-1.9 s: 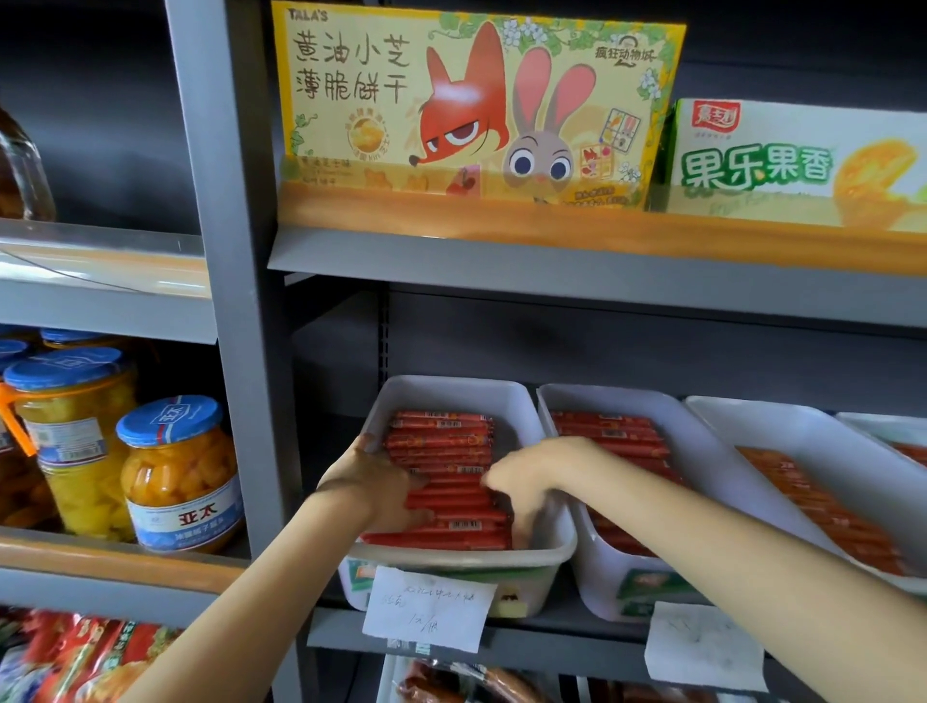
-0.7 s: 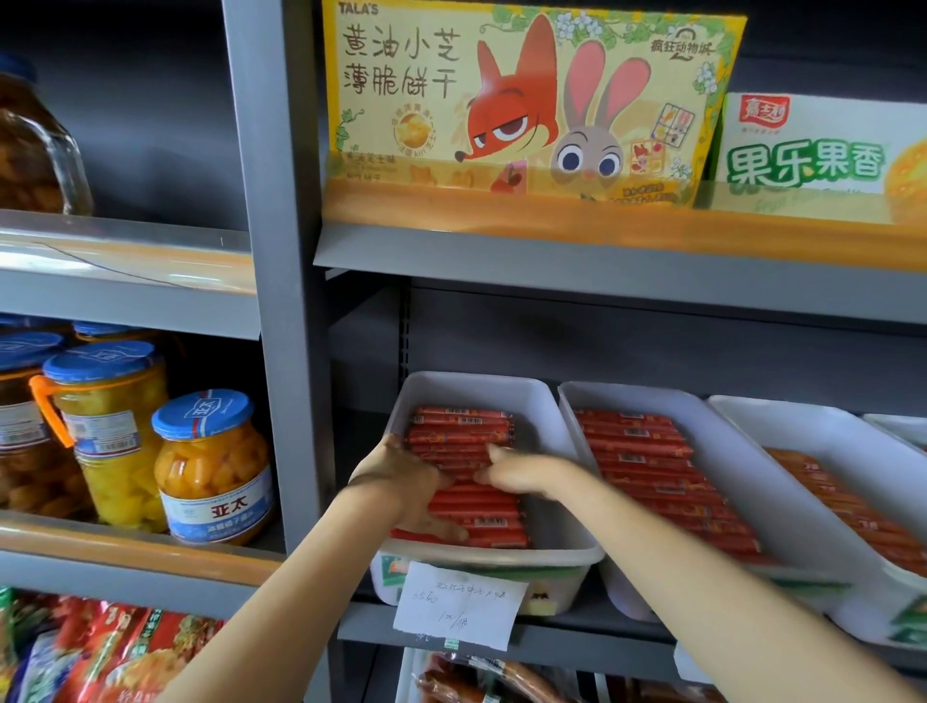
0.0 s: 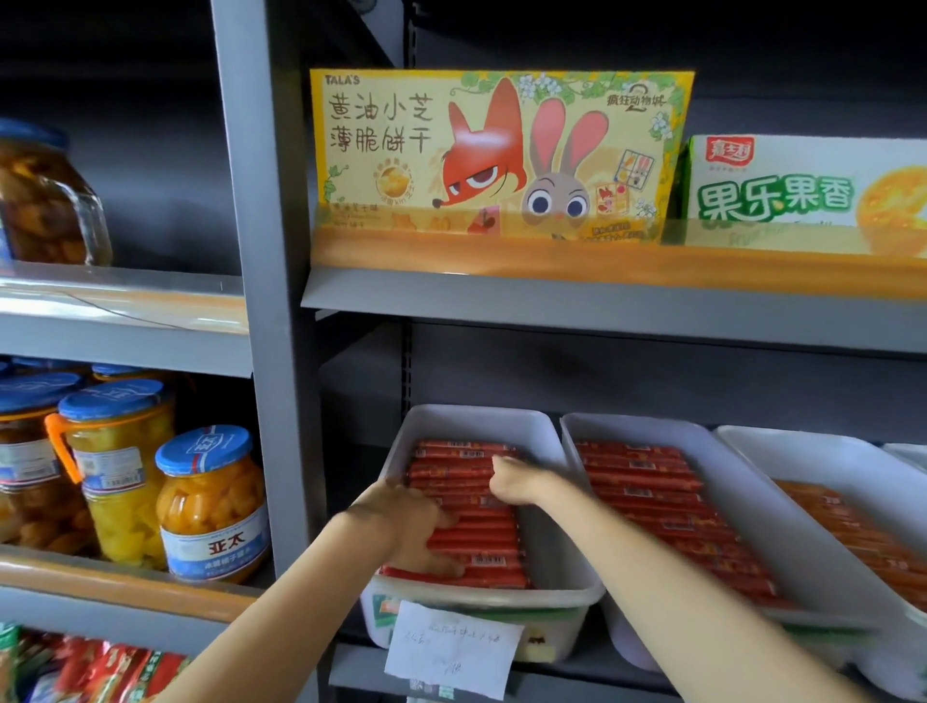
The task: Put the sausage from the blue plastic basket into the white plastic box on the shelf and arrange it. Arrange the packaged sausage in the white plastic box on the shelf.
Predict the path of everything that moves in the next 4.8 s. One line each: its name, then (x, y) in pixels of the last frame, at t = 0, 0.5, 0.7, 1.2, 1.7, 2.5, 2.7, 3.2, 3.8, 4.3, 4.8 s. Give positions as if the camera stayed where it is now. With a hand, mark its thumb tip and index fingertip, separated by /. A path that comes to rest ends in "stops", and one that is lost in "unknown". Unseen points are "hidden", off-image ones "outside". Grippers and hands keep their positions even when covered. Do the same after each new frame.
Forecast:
bunch of thin red sausages: (472, 539) (483, 543) (478, 544) (477, 545) (474, 537) (449, 524) (449, 524) (449, 524) hidden hidden hidden
long brown sausage in clear wrap: outside outside outside outside outside outside outside outside outside (526, 696) (512, 700)
left hand: (469, 564)/(460, 526) (452, 577)/(485, 539) unknown
right hand: (499, 481)/(498, 469) (520, 591)/(500, 549) (513, 582)/(500, 544) (500, 564)/(499, 523) (524, 472)/(509, 466) (664, 520)/(601, 504) (706, 569)/(642, 554) outside outside outside outside

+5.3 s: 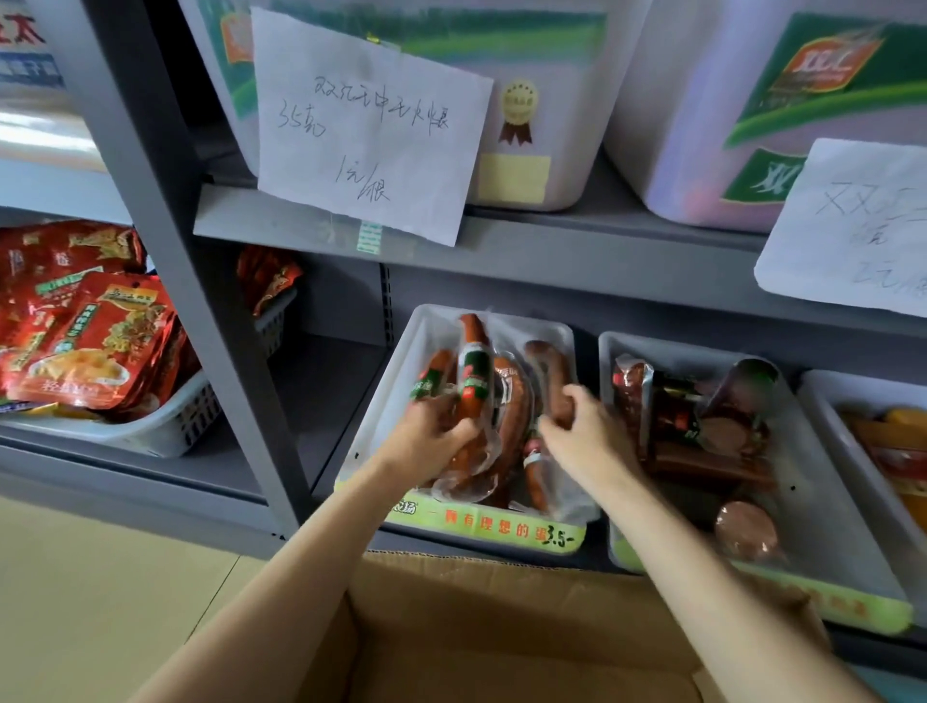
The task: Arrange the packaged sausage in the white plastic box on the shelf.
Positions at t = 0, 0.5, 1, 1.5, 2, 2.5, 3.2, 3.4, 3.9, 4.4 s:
long orange sausage with green label: (471, 399) (494, 418) (501, 421) (510, 422) (513, 434) (528, 420) (527, 411) (525, 415) (529, 413) hidden
long brown sausage in clear wrap: (555, 394) (532, 419) (540, 419) (573, 367) (544, 406) (564, 378) (496, 409) (494, 405) (503, 406) (521, 417)
left hand: (474, 420)/(479, 418) (494, 459)/(483, 426) (505, 459)/(488, 434) (512, 457)/(497, 429) (515, 475)/(505, 458) (520, 468)/(513, 450) (495, 479)/(493, 437) (467, 463)/(488, 439) (499, 449)/(469, 439) (521, 431)/(521, 438)
right hand: (537, 412)/(546, 393) (508, 474)/(533, 422) (527, 447)/(572, 394) (564, 406)/(578, 356) (528, 455)/(543, 414) (566, 393)/(577, 369) (497, 478)/(482, 433) (526, 482)/(484, 431) (541, 463)/(515, 436) (510, 405)/(549, 370)

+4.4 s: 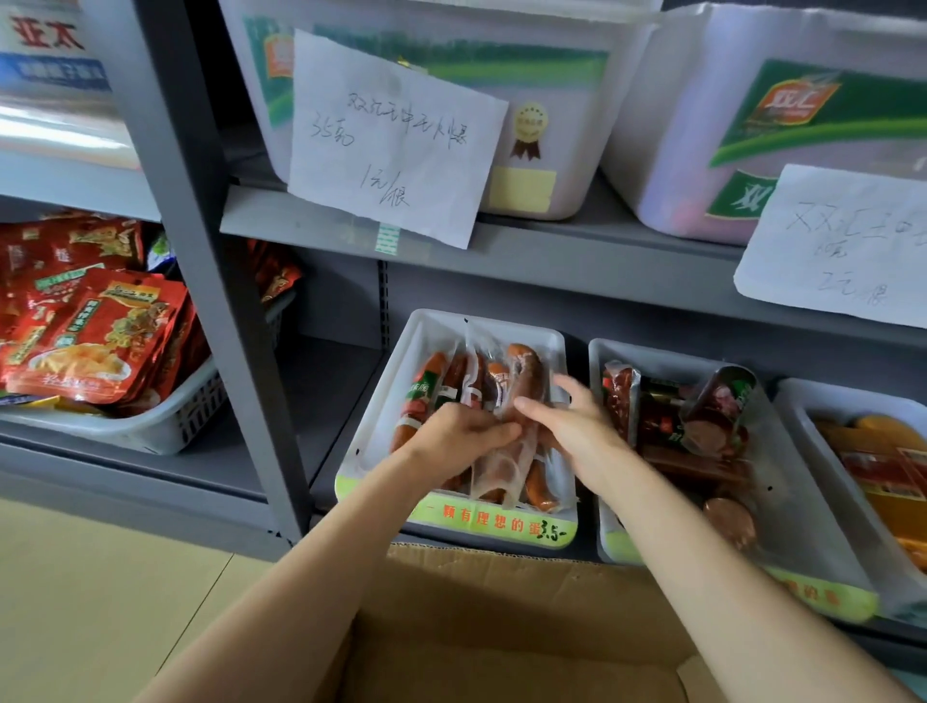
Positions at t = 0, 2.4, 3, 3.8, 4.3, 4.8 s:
long brown sausage in clear wrap: (516, 417) (527, 403) (541, 414) stops
short thick ham sausage with green label: (729, 523) (729, 523) (737, 527) (779, 491) (792, 514) outside
left hand: (517, 429)/(517, 436) (443, 469)/(447, 451) (604, 479)/(625, 457) (684, 466)/(676, 419) (678, 476)/(678, 427) (748, 451)/(745, 415)
right hand: (506, 405)/(542, 372) (495, 497)/(494, 411) (733, 495)/(715, 473) (704, 496)/(684, 425) (734, 500)/(704, 476) (868, 508)/(813, 475)

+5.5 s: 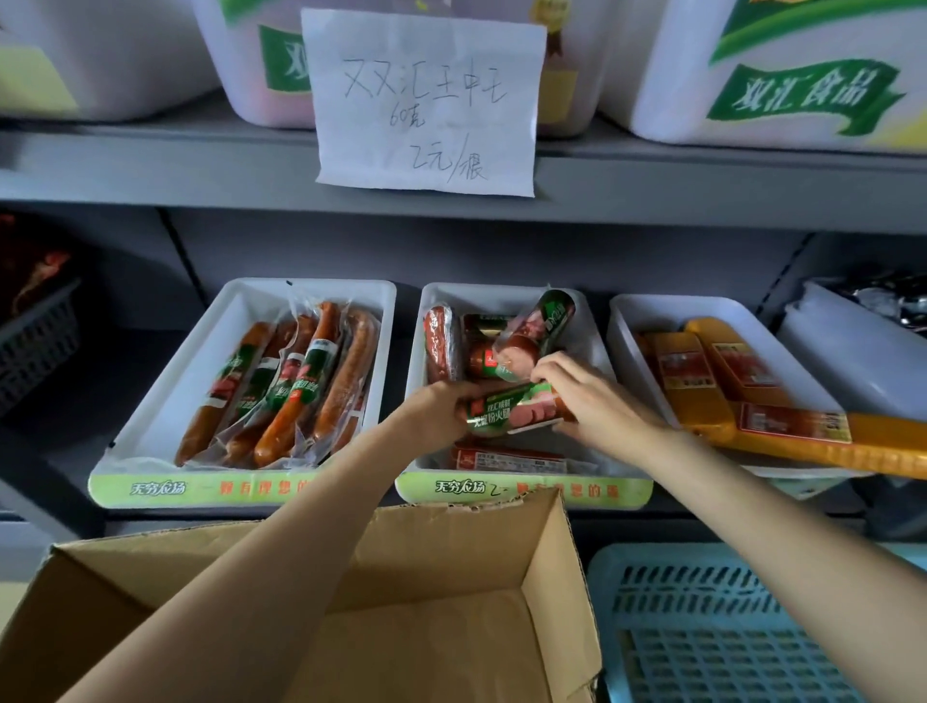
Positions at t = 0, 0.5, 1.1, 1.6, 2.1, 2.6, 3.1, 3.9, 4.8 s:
short thick ham sausage with green label: (516, 410) (514, 428) stops
short thick ham sausage with green label: (510, 462) (510, 462) (519, 466) (530, 380) (519, 391) (506, 451) (515, 462) (488, 430) (525, 456)
left hand: (476, 414)/(489, 384) (457, 440)/(462, 444) (450, 428)/(452, 423) (453, 369)/(461, 367) (454, 320)/(459, 321) (449, 419)/(479, 421) (481, 441)/(482, 449) (506, 452)/(502, 397) (481, 442)/(496, 445)
right hand: (552, 421)/(521, 377) (569, 436)/(557, 415) (589, 457)/(580, 456) (597, 352)/(598, 356) (526, 391)/(498, 393) (529, 460)/(507, 422) (564, 472)/(553, 444) (552, 356)/(528, 351) (550, 439)/(538, 434)

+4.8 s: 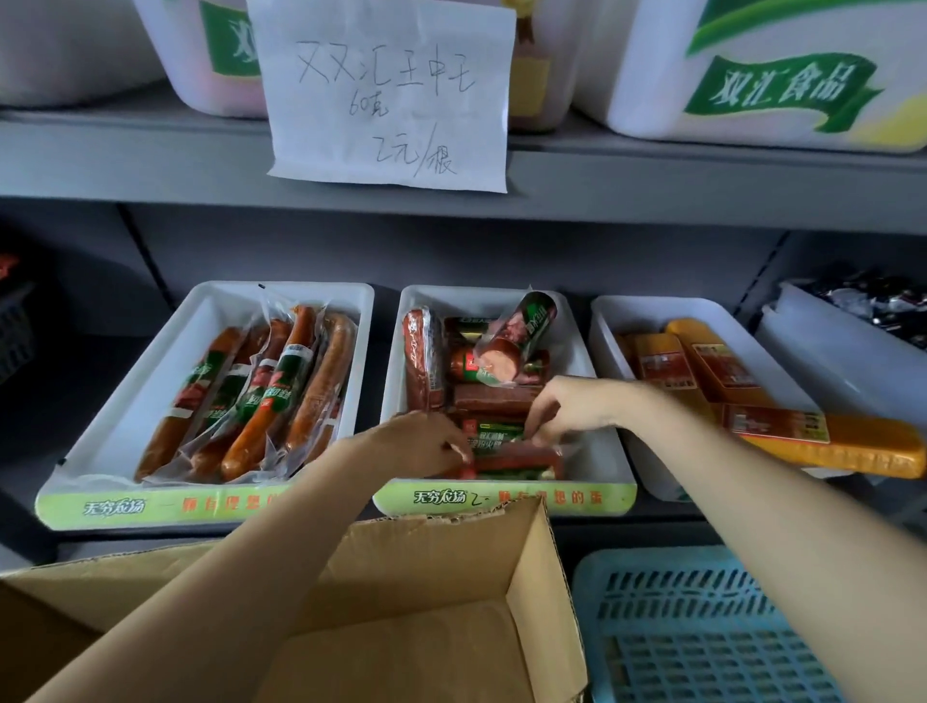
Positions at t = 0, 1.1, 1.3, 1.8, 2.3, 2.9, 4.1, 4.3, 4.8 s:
short thick ham sausage with green label: (516, 338) (516, 338) (516, 338) (516, 338) (516, 338) (516, 330) (502, 396) stops
short thick ham sausage in clear wrap: (423, 358) (423, 358) (423, 358) (423, 358) (423, 358) (423, 358) (423, 358) (423, 358) (427, 324)
left hand: (461, 450)/(477, 452) (463, 445)/(468, 439) (455, 432)/(471, 433) (474, 455)/(491, 442) (475, 459)/(477, 452) (439, 392)/(458, 384) (439, 404)/(442, 368) (450, 395)/(451, 360) (432, 352)/(431, 348)
right hand: (533, 444)/(520, 439) (549, 418)/(564, 416) (550, 424)/(556, 427) (550, 416)/(549, 409) (546, 437)/(528, 454) (483, 327)/(527, 335) (547, 407)/(530, 369) (550, 391)/(522, 357) (551, 393)/(522, 359)

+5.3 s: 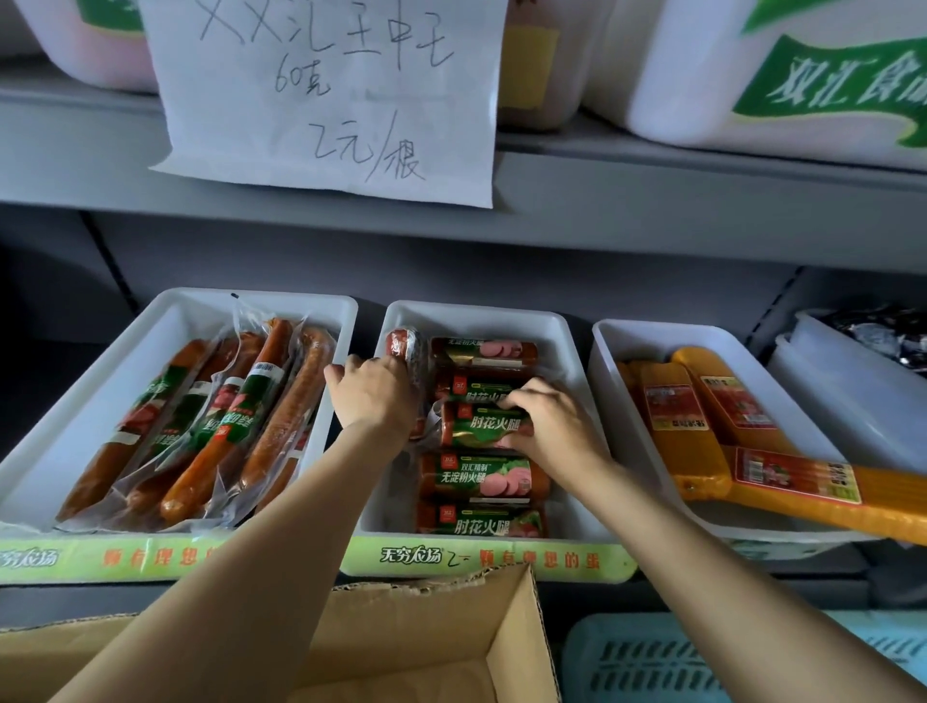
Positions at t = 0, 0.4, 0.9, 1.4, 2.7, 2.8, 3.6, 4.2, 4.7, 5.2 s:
short thick ham sausage in clear wrap: (404, 370) (400, 340) (477, 381) (477, 484) (476, 427) (484, 409) (494, 491) (493, 490) (487, 486) (492, 502)
left hand: (402, 370)/(392, 375) (370, 345)/(384, 348) (429, 367)/(435, 362) (416, 429)/(427, 412) (453, 475)/(430, 412) (472, 455)/(442, 406) (445, 470)/(443, 419) (444, 492)/(454, 438) (445, 489)/(453, 428) (452, 503)/(464, 437)
right hand: (501, 429)/(495, 396) (491, 423)/(490, 388) (493, 374)/(520, 365) (537, 459)/(523, 423) (515, 431)/(558, 334) (531, 399)/(578, 353) (535, 513)/(519, 449) (518, 438)/(507, 394) (502, 431)/(483, 397) (529, 446)/(510, 401)

